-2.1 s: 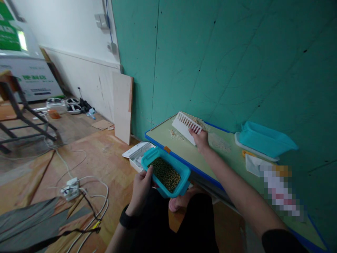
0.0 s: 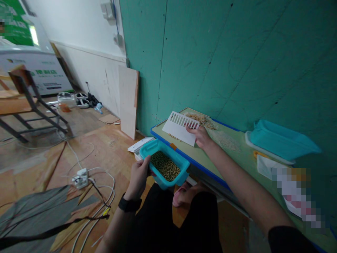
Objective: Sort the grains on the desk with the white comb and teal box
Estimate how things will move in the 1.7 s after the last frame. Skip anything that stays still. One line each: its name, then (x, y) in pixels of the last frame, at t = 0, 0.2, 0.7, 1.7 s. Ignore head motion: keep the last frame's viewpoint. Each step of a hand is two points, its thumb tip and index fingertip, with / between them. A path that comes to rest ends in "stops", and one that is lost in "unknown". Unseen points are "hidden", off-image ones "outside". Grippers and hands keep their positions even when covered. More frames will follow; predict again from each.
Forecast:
white slotted comb: (181, 128) (181, 129) (179, 136) (167, 124)
right hand: (183, 127)/(186, 125) (184, 128)/(186, 126) (181, 136)/(183, 134) (161, 127)/(156, 122)

